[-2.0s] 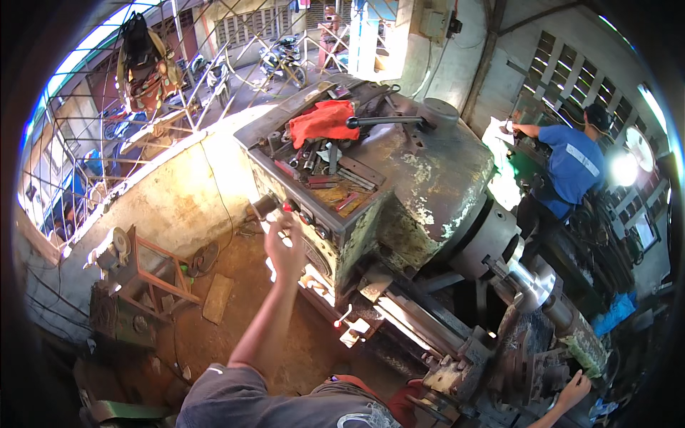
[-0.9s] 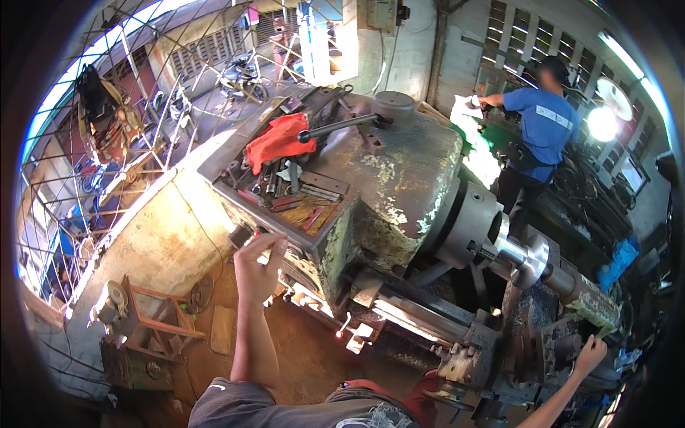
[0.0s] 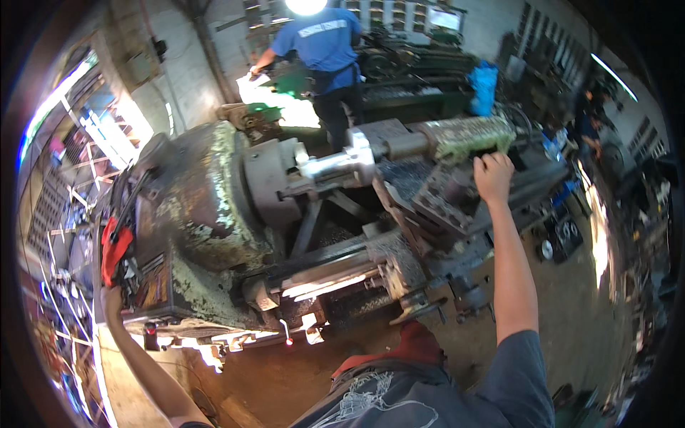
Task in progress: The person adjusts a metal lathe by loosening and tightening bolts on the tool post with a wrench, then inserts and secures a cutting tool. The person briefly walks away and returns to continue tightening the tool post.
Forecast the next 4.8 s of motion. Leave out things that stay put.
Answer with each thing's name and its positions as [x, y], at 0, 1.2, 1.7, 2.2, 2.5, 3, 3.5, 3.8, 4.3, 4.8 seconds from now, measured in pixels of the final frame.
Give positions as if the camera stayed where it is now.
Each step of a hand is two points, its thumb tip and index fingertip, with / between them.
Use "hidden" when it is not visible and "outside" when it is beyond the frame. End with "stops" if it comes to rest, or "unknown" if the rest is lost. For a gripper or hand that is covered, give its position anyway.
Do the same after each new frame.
silver open-end wrench: hidden [106, 335] [169, 275] [382, 215] [239, 240] [147, 254] [101, 261] [102, 227] hidden hidden
red cloth rag: [115, 246] [115, 246] [115, 246] [115, 246] [115, 246] [115, 246] [115, 246] [115, 243] [46, 242] [98, 244]
left hand: [117, 287]/[116, 284] [131, 349]/[127, 339] [169, 303]/[175, 311] [375, 223]/[370, 218] [248, 262]/[230, 252] [105, 302]/[104, 301] [105, 269]/[100, 274] [106, 247]/[103, 252] [37, 242]/[39, 248] [81, 232]/[78, 236]

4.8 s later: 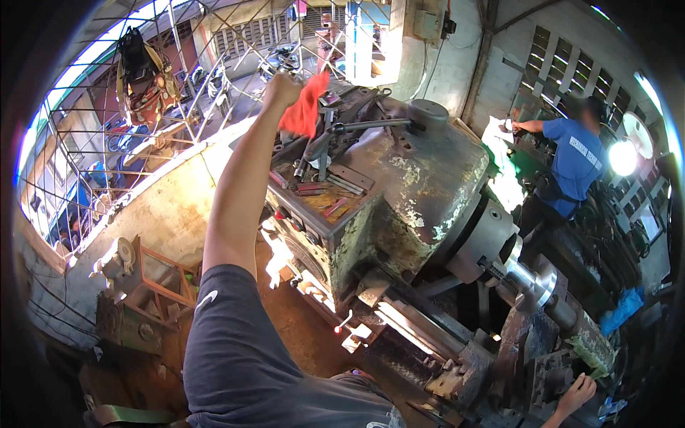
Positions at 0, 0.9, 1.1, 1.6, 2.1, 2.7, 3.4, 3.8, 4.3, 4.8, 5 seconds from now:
silver open-end wrench: hidden hidden hidden [468, 289] [506, 373] [435, 310] [280, 185] [289, 157] hidden hidden hidden
left hand: [302, 83]/[293, 81] [291, 127]/[293, 123] [300, 140]/[303, 134] [447, 304]/[453, 294] [492, 376]/[498, 366] [427, 329]/[424, 317] [268, 204]/[271, 189] [282, 164]/[281, 156] [463, 327]/[468, 310] outside unknown
right hand: [585, 375]/[583, 379] [578, 369]/[573, 378] [577, 369]/[576, 373] [578, 369]/[576, 375] [576, 372]/[577, 378] [580, 374]/[582, 376] [582, 375]/[583, 379] [561, 390]/[567, 388] outside outside outside

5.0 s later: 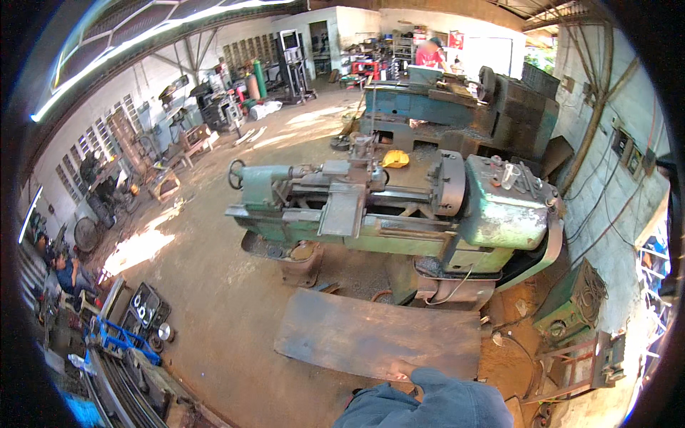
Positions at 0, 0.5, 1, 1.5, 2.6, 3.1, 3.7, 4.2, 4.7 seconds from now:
left hand: [223, 421]/[216, 417] [289, 394]/[283, 389] [307, 395]/[303, 391] [307, 391]/[304, 388] outside [212, 375]/[205, 370] [183, 301]/[181, 305] [196, 235]/[197, 236] [205, 203]/[205, 205]
right hand: [389, 375]/[398, 376] [392, 361]/[403, 366] [397, 362]/[398, 363] [391, 364]/[397, 367] [343, 359]/[352, 361] [304, 334]/[309, 334] [226, 277]/[234, 277] [218, 219]/[222, 222] [248, 188]/[252, 192]

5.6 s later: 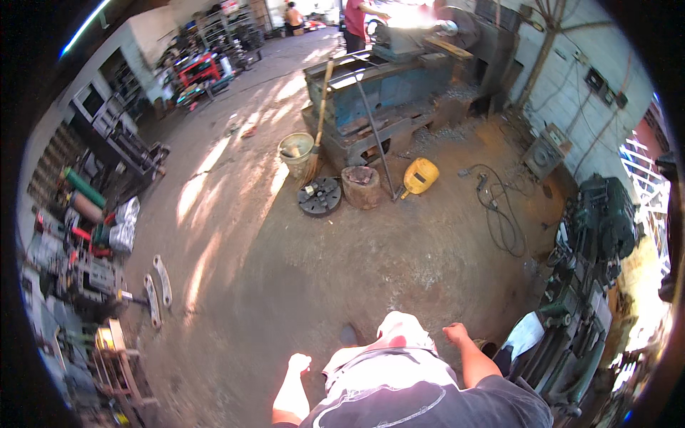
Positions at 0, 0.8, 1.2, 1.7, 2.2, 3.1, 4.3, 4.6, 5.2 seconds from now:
left hand: [309, 358]/[309, 363] [357, 154]/[354, 154] [396, 48]/[393, 47] [397, 23]/[398, 26] [431, 155]/[432, 155] [430, 293]/[430, 290] [442, 416]/[438, 412] outside [532, 424]/[530, 422]
right hand: [442, 332]/[445, 333] [450, 252]/[449, 255] [450, 263]/[448, 268] [450, 215]/[453, 226] [414, 246]/[419, 263] [395, 385]/[390, 384] outside outside outside

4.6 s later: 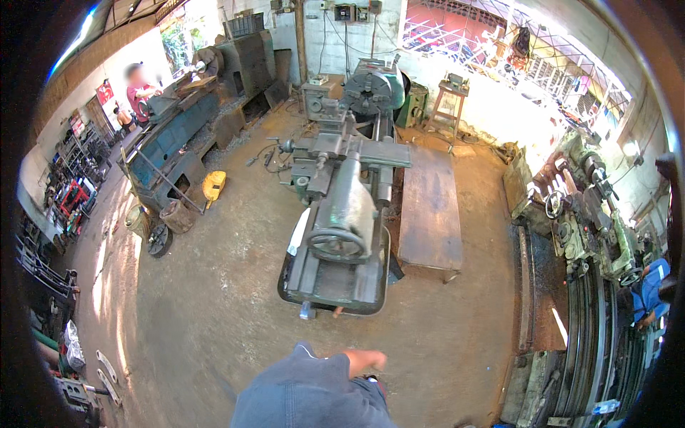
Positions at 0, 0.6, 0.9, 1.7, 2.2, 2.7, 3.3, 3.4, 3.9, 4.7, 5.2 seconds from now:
dark L-shaped hex key: hidden hidden hidden [555, 190] [583, 194] [587, 207] [588, 208] [587, 208] [584, 206] stops
left hand: [379, 371]/[377, 367] [433, 313]/[429, 312] [478, 284]/[470, 284] [556, 190]/[557, 191] [582, 193]/[583, 194] [588, 206]/[587, 209] stops
right hand: outside [514, 358]/[511, 359] [540, 310]/[537, 311] [591, 200]/[593, 195] [613, 195]/[613, 202] [616, 205]/[615, 208] [615, 206]/[614, 206] [615, 205]/[615, 206] [616, 201]/[616, 203] [584, 199]/[579, 199] [585, 202]/[580, 203]

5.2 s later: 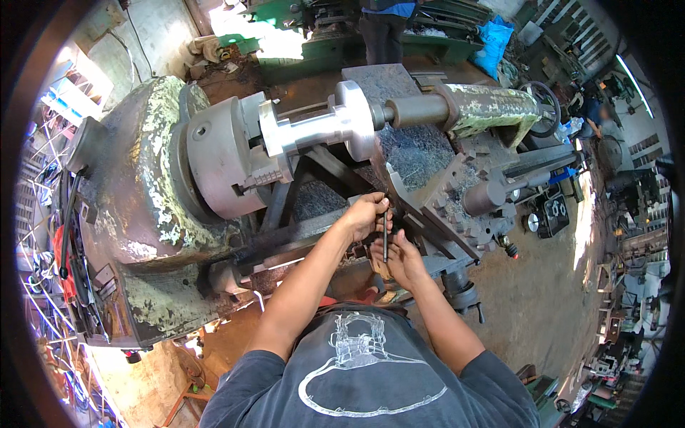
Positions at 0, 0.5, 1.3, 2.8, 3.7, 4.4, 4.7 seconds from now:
dark L-shaped hex key: [385, 232] [378, 223] [348, 208] [398, 233] [378, 213] [381, 205] [388, 225]
left hand: [389, 199]/[390, 206] [387, 201]/[389, 207] [376, 194]/[375, 203] [394, 202]/[397, 203] [379, 187]/[387, 188] [381, 197]/[388, 193] [379, 193]/[388, 193]
right hand: [395, 228]/[377, 233] [382, 224]/[358, 222] [357, 198]/[336, 196] [406, 249]/[398, 249] [531, 227]/[532, 212] [512, 141]/[518, 133] [512, 141]/[519, 133]

